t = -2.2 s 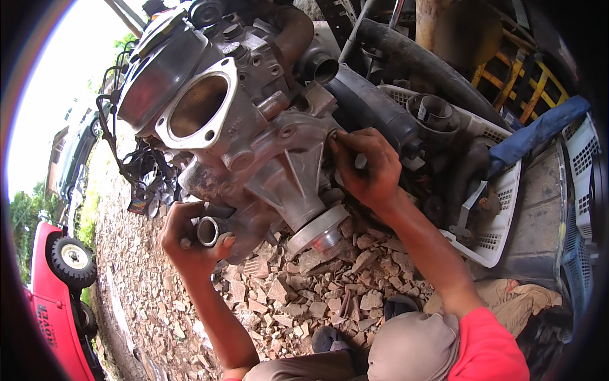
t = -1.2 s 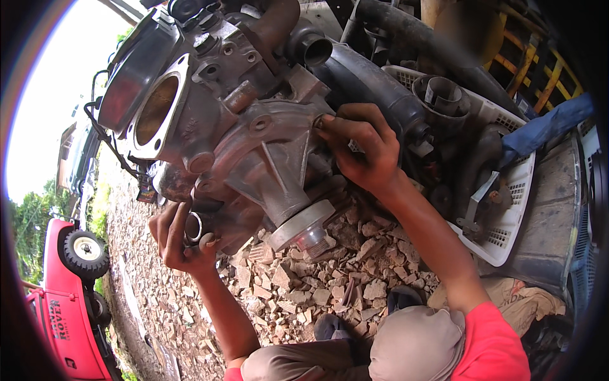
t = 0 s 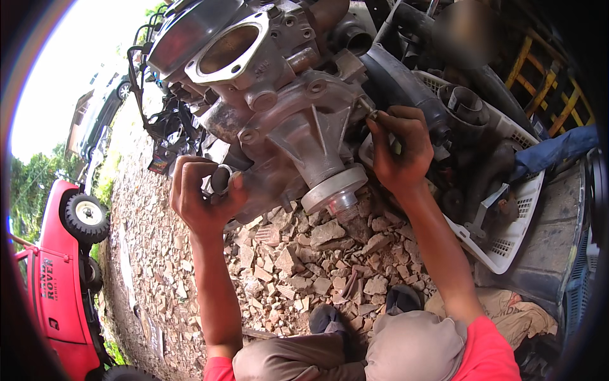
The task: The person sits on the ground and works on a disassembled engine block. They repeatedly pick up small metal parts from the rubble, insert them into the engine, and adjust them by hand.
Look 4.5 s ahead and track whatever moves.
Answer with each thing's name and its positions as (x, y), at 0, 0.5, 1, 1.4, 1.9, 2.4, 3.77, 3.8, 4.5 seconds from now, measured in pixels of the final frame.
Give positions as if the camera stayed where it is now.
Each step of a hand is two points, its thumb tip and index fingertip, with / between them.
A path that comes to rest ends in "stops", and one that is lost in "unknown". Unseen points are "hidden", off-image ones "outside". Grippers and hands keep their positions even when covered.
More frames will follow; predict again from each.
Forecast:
long steel bolt: (367, 108) (367, 166) (336, 218) (317, 246) (328, 239) (322, 234) (374, 128) (373, 128) (371, 117)
left hand: (241, 165)/(213, 173) (236, 172)/(206, 173) (306, 247)/(316, 249) (286, 237)/(314, 227) (314, 247)/(319, 240) (301, 244)/(307, 236) (207, 135)/(224, 132) (207, 136)/(224, 130) (211, 136)/(227, 121)
right hand: (374, 120)/(384, 115) (385, 173)/(386, 171) (340, 265)/(344, 260) (325, 250)/(323, 242) (343, 226)/(342, 220) (341, 228)/(339, 217) (381, 170)/(396, 156) (381, 170)/(396, 157) (375, 142)/(389, 132)

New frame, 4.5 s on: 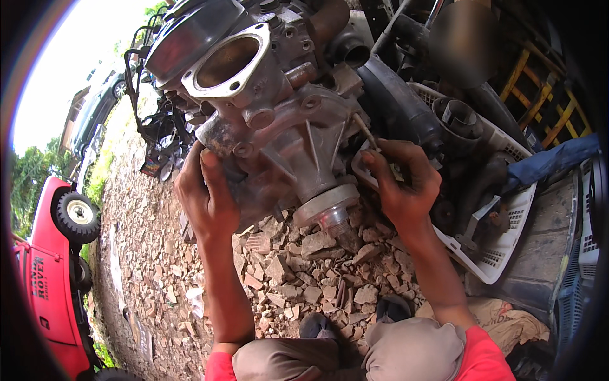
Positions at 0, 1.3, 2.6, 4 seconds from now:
long steel bolt: (366, 132) (358, 117) stops
right hand: (369, 157)/(384, 147) (354, 126)/(366, 115) stops

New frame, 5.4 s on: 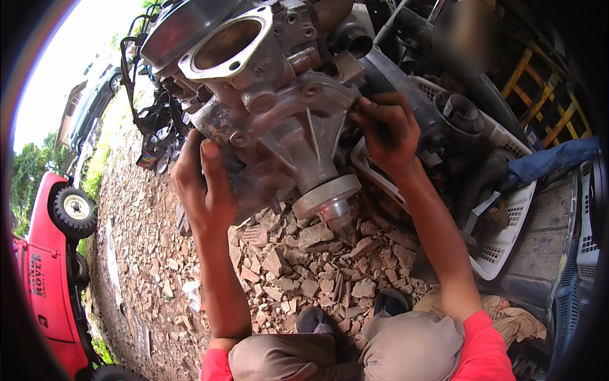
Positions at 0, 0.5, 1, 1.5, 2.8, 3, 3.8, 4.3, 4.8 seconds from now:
steel bolt: hidden hidden hidden hidden hidden hidden (344, 260) (354, 242) (313, 250)
left hand: (206, 139)/(220, 124) (219, 146)/(219, 146) (268, 151)/(232, 141) (271, 194)/(234, 136) (298, 272)/(290, 262) (305, 279)/(299, 270) (312, 265)/(308, 260) (312, 263)/(308, 257) (308, 252)/(309, 244)
right hand: (357, 113)/(364, 103) (352, 117)/(365, 95) (305, 107)/(320, 67) (328, 91)/(338, 62) (333, 265)/(335, 256) (342, 268)/(340, 259) (340, 258)/(339, 251) (347, 243)/(349, 236) (320, 257)/(313, 244)

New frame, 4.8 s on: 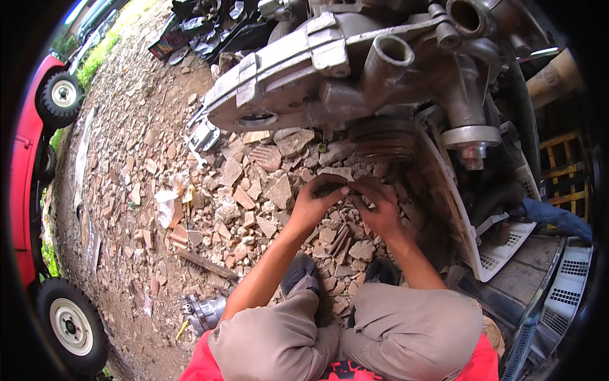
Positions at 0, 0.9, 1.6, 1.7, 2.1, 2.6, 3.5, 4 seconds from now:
steel bolt: (350, 190) (458, 62) (466, 78) (466, 85) (462, 94) (465, 99) (475, 105) (471, 86)
left hand: (346, 190)/(345, 183) (443, 93)/(390, 34) (438, 109)/(392, 50) (437, 114)/(392, 53) (422, 120)/(392, 54) (396, 115)/(401, 52) (397, 110)/(399, 49) (394, 115)/(398, 47)
right hand: (353, 199)/(354, 184) (481, 89)/(469, 57) (471, 93)/(481, 84) (466, 97)/(476, 90) (457, 106)/(475, 95) (462, 109)/(473, 101) (472, 112)/(485, 103) (460, 89)/(478, 90)

